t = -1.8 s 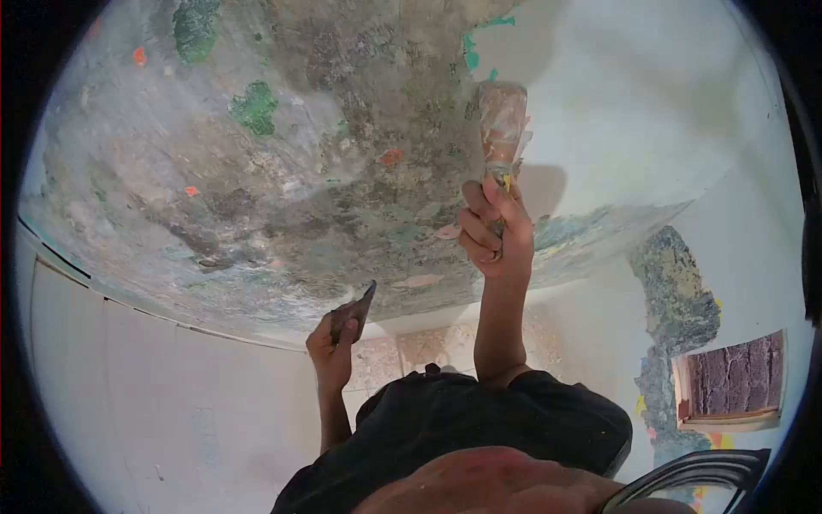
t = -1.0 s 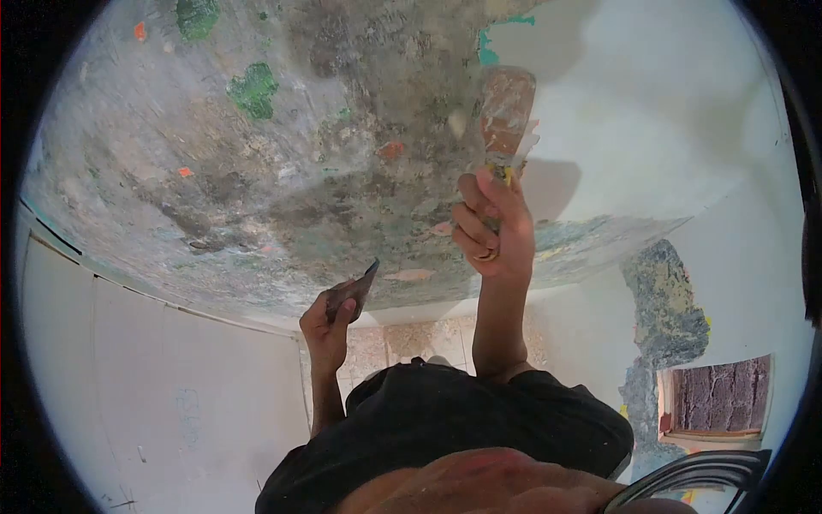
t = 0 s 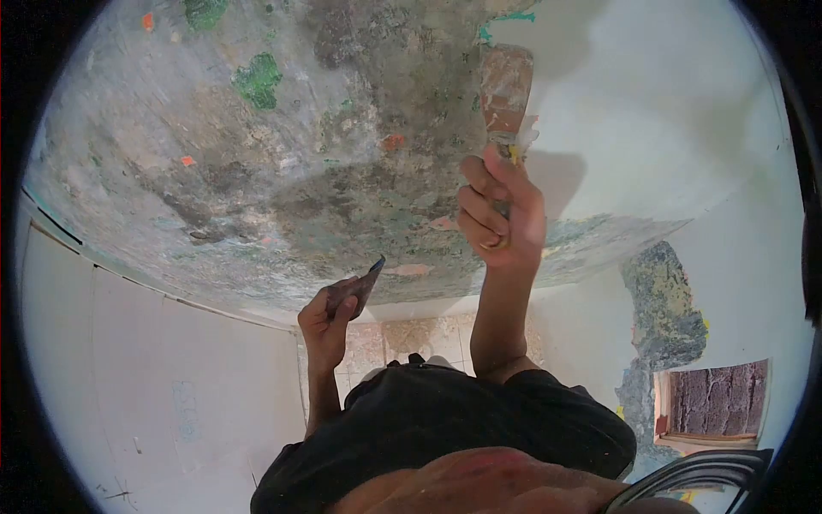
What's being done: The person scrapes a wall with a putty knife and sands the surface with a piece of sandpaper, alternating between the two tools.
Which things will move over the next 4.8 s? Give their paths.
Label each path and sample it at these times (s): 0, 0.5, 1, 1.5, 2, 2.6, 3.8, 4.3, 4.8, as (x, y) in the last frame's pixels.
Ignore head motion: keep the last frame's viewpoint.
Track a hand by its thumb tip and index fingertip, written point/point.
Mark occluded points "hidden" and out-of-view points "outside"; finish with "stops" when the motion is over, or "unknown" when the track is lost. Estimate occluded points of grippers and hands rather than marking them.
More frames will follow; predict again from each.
yellow-handled putty knife: (502, 139) (504, 134) (500, 128) (505, 104) (430, 285) (466, 274) (451, 305) (340, 163) (413, 47)
folded brown sandpaper: (355, 290) (350, 298) (341, 291) (361, 297) (385, 297) (404, 261) (450, 244) (484, 254) (454, 272)
left hand: (351, 297)/(349, 280) (344, 304)/(344, 288) (335, 297)/(333, 279) (356, 304)/(357, 287) (400, 301)/(400, 291) (398, 315)/(424, 284) (439, 328)/(440, 312) (322, 196)/(334, 155) (397, 74)/(403, 29)
right hand: (501, 152)/(496, 142) (503, 141)/(492, 121) (498, 140)/(477, 108) (498, 118)/(473, 91) (411, 301)/(416, 280) (421, 278)/(446, 264) (481, 246)/(513, 214) (510, 256)/(526, 246) (477, 268)/(490, 256)

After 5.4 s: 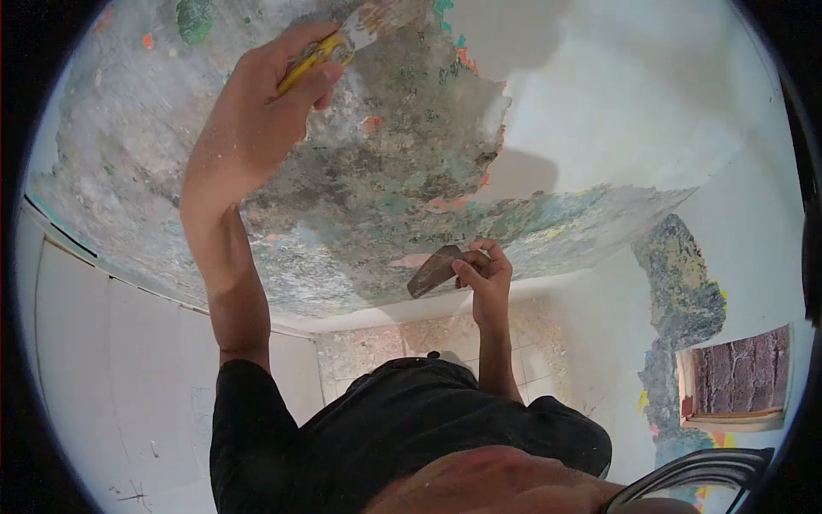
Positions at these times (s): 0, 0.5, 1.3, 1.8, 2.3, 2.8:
yellow-handled putty knife: (345, 41) (349, 48) (363, 36) (374, 11) hidden hidden
folded brown sandpaper: (435, 270) (424, 277) (413, 290) (403, 292) (419, 293) (421, 302)
left hand: (334, 66)/(343, 46) (352, 74)/(347, 37) (369, 55)/(364, 29) (370, 28)/(384, 9) outside outside
right hand: (459, 260)/(473, 246) (442, 267)/(456, 250) (427, 279)/(440, 262) (418, 278)/(431, 260) (435, 280)/(449, 262) (439, 290)/(454, 270)

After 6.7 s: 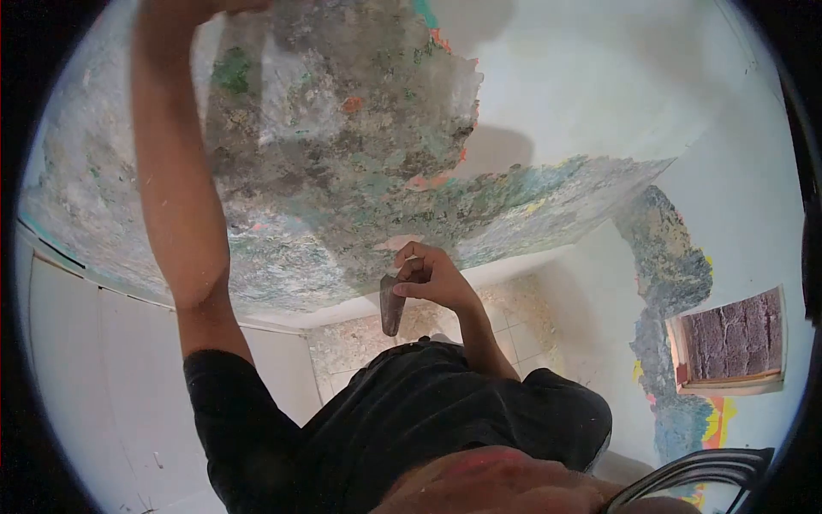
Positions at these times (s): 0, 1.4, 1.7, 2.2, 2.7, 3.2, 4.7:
yellow-handled putty knife: hidden (350, 38) (356, 33) (336, 27) (351, 35) (367, 63) (366, 75)
folded brown sandpaper: (392, 305) (384, 282) (380, 276) (375, 278) (378, 275) (376, 274) (383, 286)
left hand: outside (361, 57)/(345, 26) (360, 54)/(344, 27) (332, 49)/(329, 22) (343, 56)/(340, 34) (371, 86)/(366, 70) (378, 93)/(372, 83)
right hand: (398, 287)/(401, 267) (387, 267)/(389, 248) (381, 262)/(383, 244) (378, 268)/(378, 248) (381, 262)/(384, 244) (381, 260)/(382, 242) (390, 270)/(391, 252)

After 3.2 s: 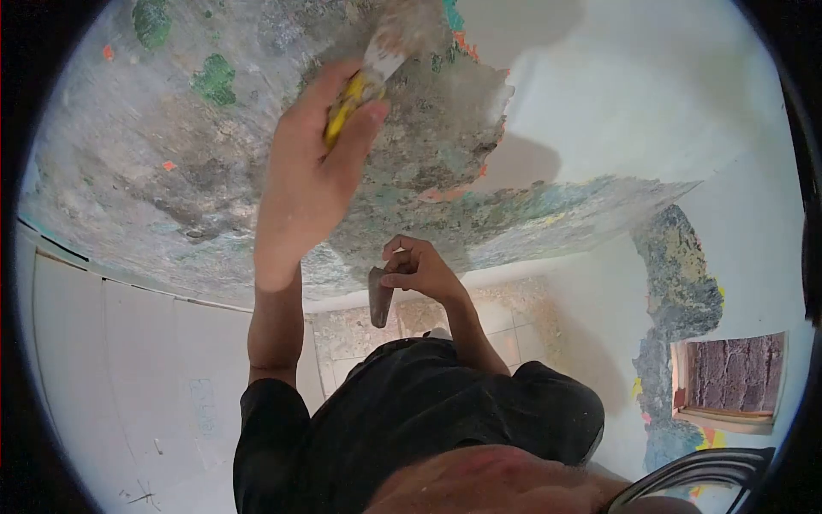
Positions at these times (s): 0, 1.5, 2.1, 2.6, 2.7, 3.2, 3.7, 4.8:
yellow-handled putty knife: (370, 77) (369, 91) (429, 197) (478, 184) (473, 182) (727, 94) hidden hidden
folded brown sandpaper: (380, 296) (387, 310) (440, 297) (434, 272) (431, 269) (401, 303) (404, 316) hidden
left hand: (374, 110)/(369, 85) (384, 117)/(378, 100) (434, 228)/(433, 202) (434, 280)/(425, 272) (429, 277)/(422, 272) (394, 310)/(390, 306) (397, 323)/(396, 315) unknown
right hand: (386, 281)/(389, 262) (395, 293)/(398, 274) (433, 255)/(430, 224) (455, 230)/(453, 218) (457, 228)/(455, 216) (742, 174)/(733, 146) unknown

